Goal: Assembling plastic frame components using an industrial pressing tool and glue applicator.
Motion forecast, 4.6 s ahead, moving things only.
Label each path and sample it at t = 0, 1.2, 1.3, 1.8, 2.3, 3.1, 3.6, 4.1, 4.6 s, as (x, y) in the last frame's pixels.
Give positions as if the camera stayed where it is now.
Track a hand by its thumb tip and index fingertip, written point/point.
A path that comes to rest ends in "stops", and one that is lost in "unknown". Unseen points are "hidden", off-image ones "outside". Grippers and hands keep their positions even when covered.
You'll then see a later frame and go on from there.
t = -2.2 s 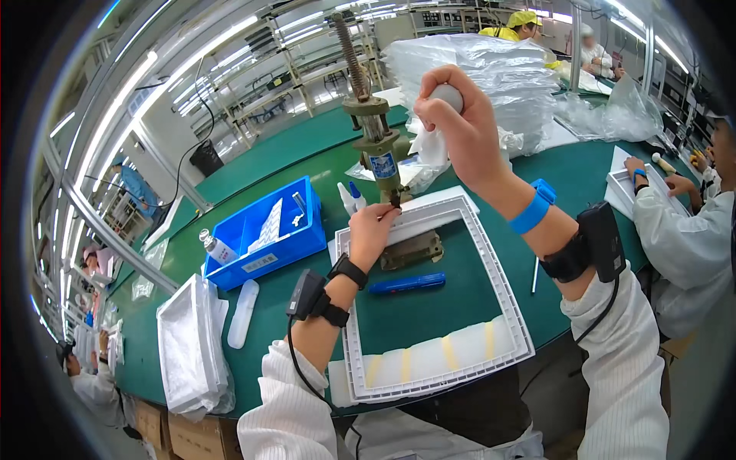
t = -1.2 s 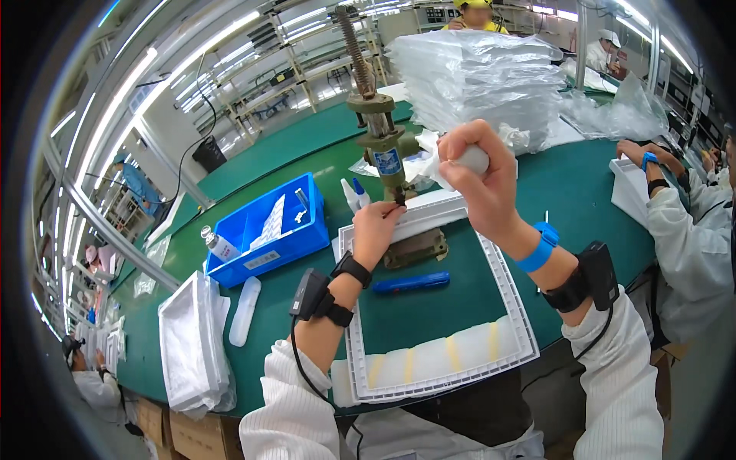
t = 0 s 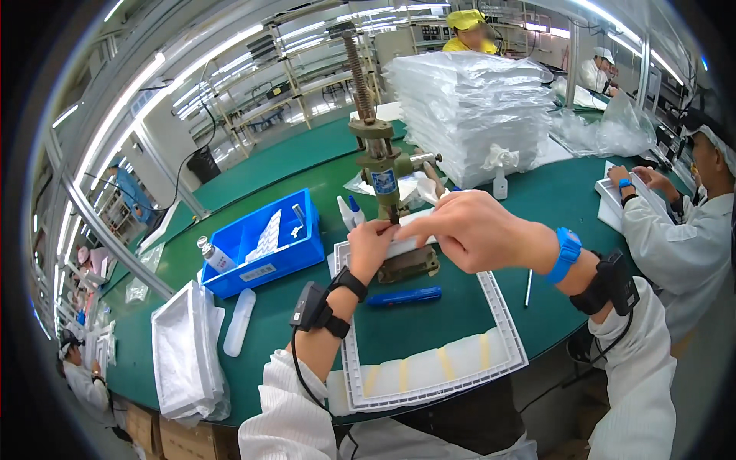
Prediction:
cloth-wrapped press lever with knob: (444, 205) (448, 223) (449, 222) (449, 224) (448, 224) (450, 224) (449, 224) (449, 222) (446, 184)
right hand: (444, 236)/(428, 244) (451, 279)/(458, 275) (452, 280)/(456, 275) (445, 278)/(452, 275) (440, 277)/(450, 274) (437, 272)/(447, 272) (438, 272)/(447, 271) (442, 275)/(450, 272) (445, 197)/(442, 204)

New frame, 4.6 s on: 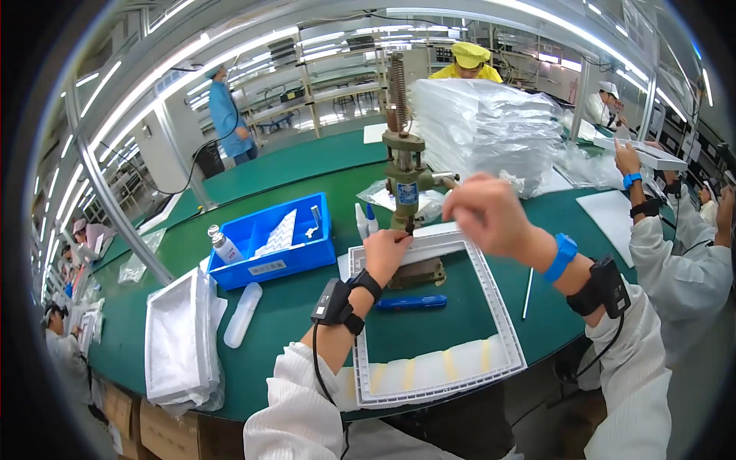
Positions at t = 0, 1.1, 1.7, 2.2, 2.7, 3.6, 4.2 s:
white rectangular plastic frame: (429, 314) (429, 314) (429, 314) (436, 321) (450, 338) (454, 341) (426, 307)
cloth-wrapped press lever with knob: (462, 201) (431, 129) stops
small black pressing piece: (409, 235) hidden hidden (375, 261) (381, 261) (379, 265) (357, 251)
left hand: (411, 238)/(406, 235) (430, 296)/(426, 298) (402, 265)/(402, 264) (375, 268)/(374, 262) (381, 268)/(377, 263) (383, 271)/(386, 271) (361, 256)/(357, 257)
right hand: (463, 211)/(460, 218) (465, 146)/(462, 133) (503, 404)/(487, 395) (470, 392)/(448, 407) (495, 401)/(470, 402) (560, 322)/(540, 334) (504, 279)/(494, 286)

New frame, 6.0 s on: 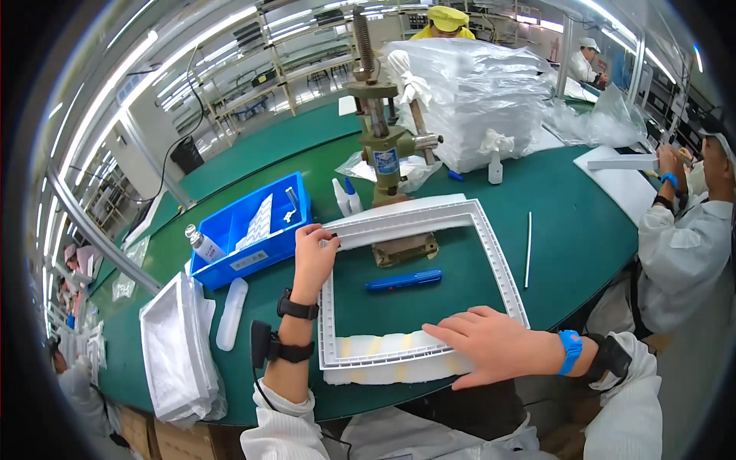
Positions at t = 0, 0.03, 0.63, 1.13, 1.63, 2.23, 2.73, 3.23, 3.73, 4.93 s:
cloth-wrapped press lever with knob: (409, 89) (409, 89) (409, 89) (403, 94) (406, 88) (424, 91) (427, 98) (425, 98) (428, 99) (441, 126)
small black pressing piece: (333, 236) (333, 234) (386, 210) (391, 212) (384, 211) (390, 208) stops
left hand: (338, 241)/(333, 240) (337, 240)/(331, 239) (387, 212)/(383, 208) (395, 217)/(390, 211) (388, 215)/(385, 211) (391, 213)/(385, 208) stops
right hand: (455, 376)/(435, 327) (457, 376)/(434, 327) (450, 167)/(442, 157) (391, 67)/(404, 57) (384, 48)/(393, 42) (398, 50)/(406, 40) (409, 59)/(414, 46) (404, 55)/(411, 43) (407, 57)/(415, 44) (433, 100)/(443, 84)

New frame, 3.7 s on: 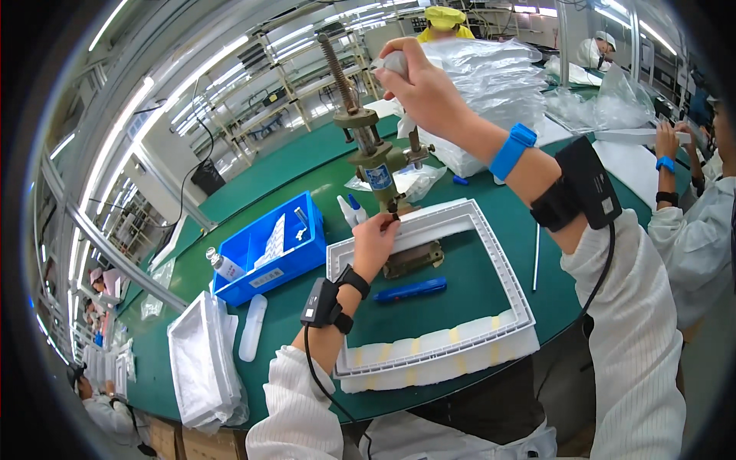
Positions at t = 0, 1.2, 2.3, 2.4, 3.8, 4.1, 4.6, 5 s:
cloth-wrapped press lever with knob: (407, 110) (417, 137) (443, 183) (441, 174) (442, 190) (441, 190) (442, 189) (445, 196)
right hand: (379, 73)/(386, 57) (404, 113)/(413, 94) (447, 211)/(447, 203) (443, 200)/(443, 192) (450, 222)/(450, 218) (454, 231)/(446, 224) (455, 244)/(444, 252) (459, 262)/(465, 259)

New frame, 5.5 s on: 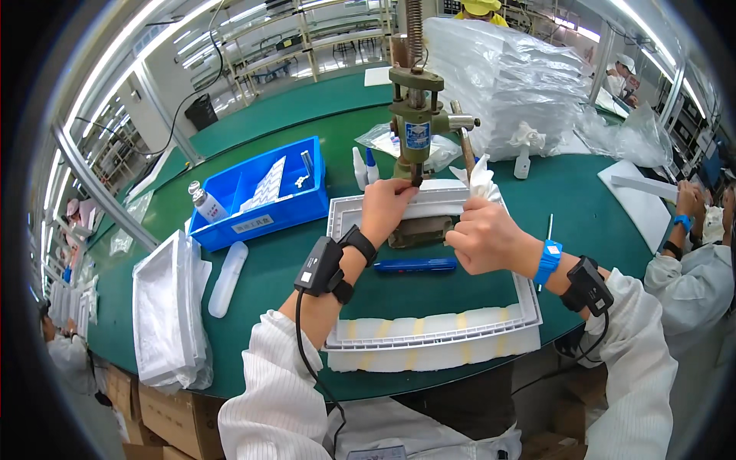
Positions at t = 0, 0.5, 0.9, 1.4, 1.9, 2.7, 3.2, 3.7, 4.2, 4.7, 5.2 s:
white rectangular plastic frame: (428, 269) (428, 269) (428, 269) (428, 269) (428, 269) (428, 269) (428, 269) (430, 259) (434, 295) (414, 295) (423, 281)
cloth-wrapped press lever with knob: (477, 184) (476, 184) (476, 186) (477, 183) (479, 182) (465, 58) (453, 60) stops
small black pressing piece: (416, 185) (418, 186) (419, 186) (419, 183) (418, 187) (417, 186) (419, 186) (393, 206) (361, 231) (321, 303) (343, 313)
right hand: (463, 242)/(473, 244) (458, 240)/(468, 243) (459, 241)/(468, 244) (460, 240)/(469, 242) (463, 243)/(473, 245) (462, 7)/(448, 12) (472, 66)/(466, 53) (440, 339)/(438, 330) (498, 362)/(495, 358) (515, 295)/(510, 296) (514, 262)/(505, 264)

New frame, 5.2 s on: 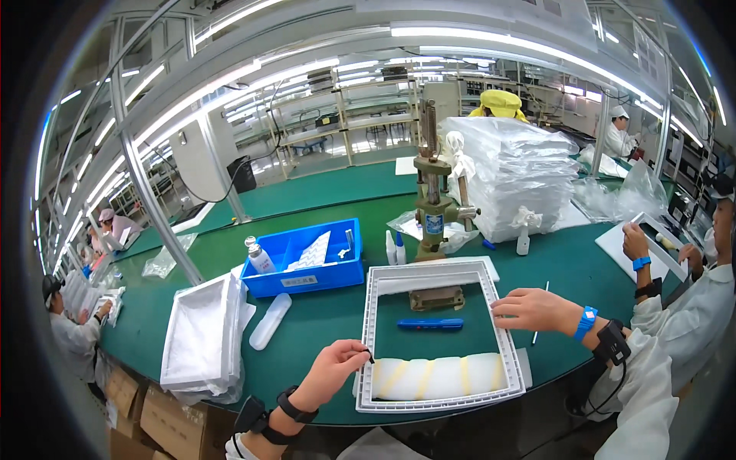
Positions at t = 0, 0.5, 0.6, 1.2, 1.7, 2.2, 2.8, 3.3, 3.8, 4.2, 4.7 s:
cloth-wrapped press lever with knob: (460, 163) (460, 163) (460, 163) (460, 163) (457, 165) (473, 186) (488, 214) (482, 239) (480, 226) (477, 245) (473, 246)
small black pressing piece: (369, 355) (371, 360) (371, 360) (427, 264) (429, 267) (430, 266) (431, 264) (432, 264) (433, 264) (435, 264) (424, 266)
left hand: (365, 356)/(368, 350) (367, 362)/(369, 356) (368, 361)/(369, 356) (424, 264)/(422, 261) (429, 269)/(426, 266) (431, 269)/(427, 265) (431, 267)/(426, 263) (431, 267)/(427, 263) (432, 267)/(429, 263) (433, 267)/(430, 263) (424, 269)/(420, 265)
right hand: (510, 319)/(502, 321) (510, 322)/(501, 322) (511, 322)/(501, 322) (478, 157)/(477, 146) (441, 126)/(442, 130) (482, 139)/(473, 151) (496, 195)/(480, 191) (493, 258)/(481, 256) (491, 244)/(476, 243) (482, 276)/(471, 279) (465, 302)/(459, 303)

